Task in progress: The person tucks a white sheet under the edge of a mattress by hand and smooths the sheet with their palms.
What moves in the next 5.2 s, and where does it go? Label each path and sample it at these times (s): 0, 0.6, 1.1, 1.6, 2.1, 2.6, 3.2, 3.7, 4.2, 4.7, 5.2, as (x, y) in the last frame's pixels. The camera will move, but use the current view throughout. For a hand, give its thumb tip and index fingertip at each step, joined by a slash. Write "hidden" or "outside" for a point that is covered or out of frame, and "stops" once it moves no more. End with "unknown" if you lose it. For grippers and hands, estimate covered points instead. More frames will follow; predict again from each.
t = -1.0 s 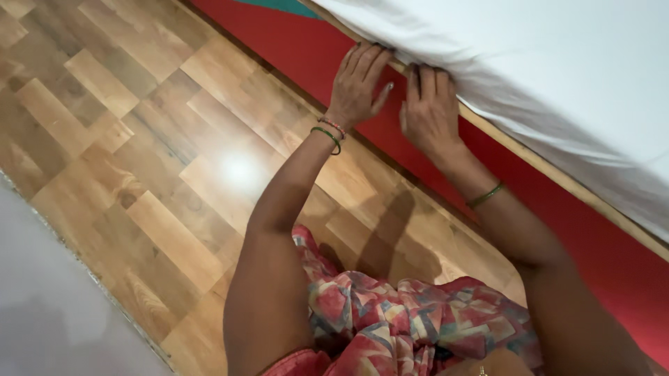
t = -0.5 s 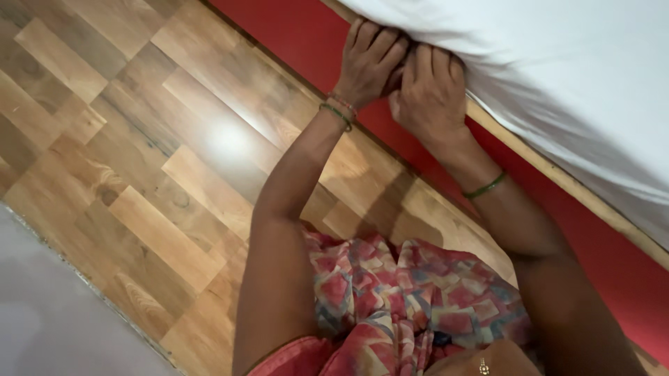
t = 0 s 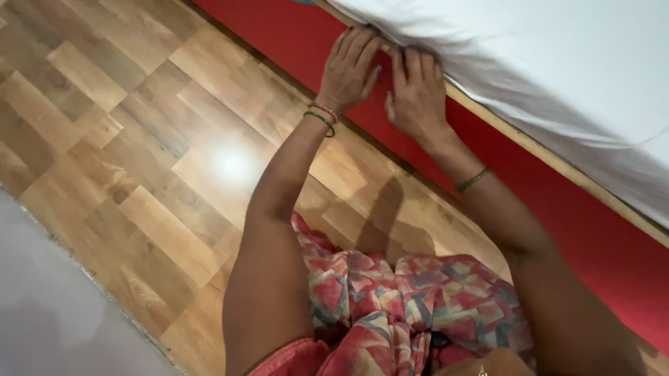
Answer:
white bed sheet: (559, 68) (536, 77) (561, 61) (563, 65) (572, 88) (563, 64) (553, 60) (554, 38) (539, 45) (545, 53) (590, 57)
left hand: (378, 63)/(377, 34) (385, 53)/(382, 32) (378, 33)/(380, 11) (434, 68)/(441, 48) (436, 88)/(450, 61) (459, 111)/(478, 83) (474, 109)/(483, 87) (469, 115)/(490, 87) (493, 120)/(496, 100) (514, 121)/(519, 99) outside
right hand: (391, 91)/(397, 49) (388, 82)/(391, 45) (385, 85)/(390, 31) (442, 100)/(450, 61) (445, 113)/(452, 72) (477, 129)/(495, 91) (478, 117)/(496, 92) (489, 130)/(508, 97) (491, 130)/(506, 105) (502, 144)/(524, 114) (667, 119)/outside

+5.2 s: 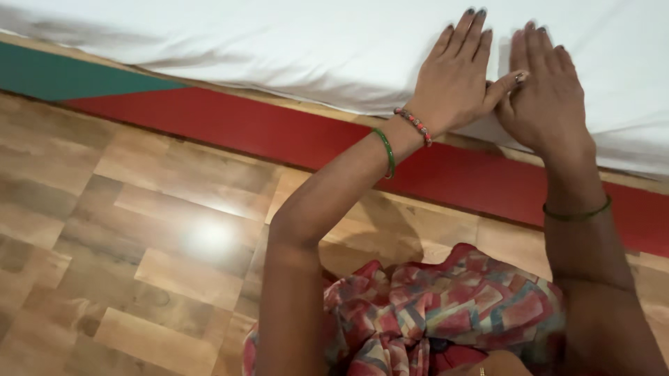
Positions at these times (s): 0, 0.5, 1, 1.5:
white bed sheet: (408, 57) (361, 47) (347, 2) outside
left hand: (518, 77)/(487, 26) (460, 126)/(449, 65) (395, 144)/(394, 86) (463, 111)/(460, 72)
right hand: (502, 79)/(525, 33) (455, 128)/(470, 65) (382, 154)/(408, 87) (444, 125)/(469, 68)

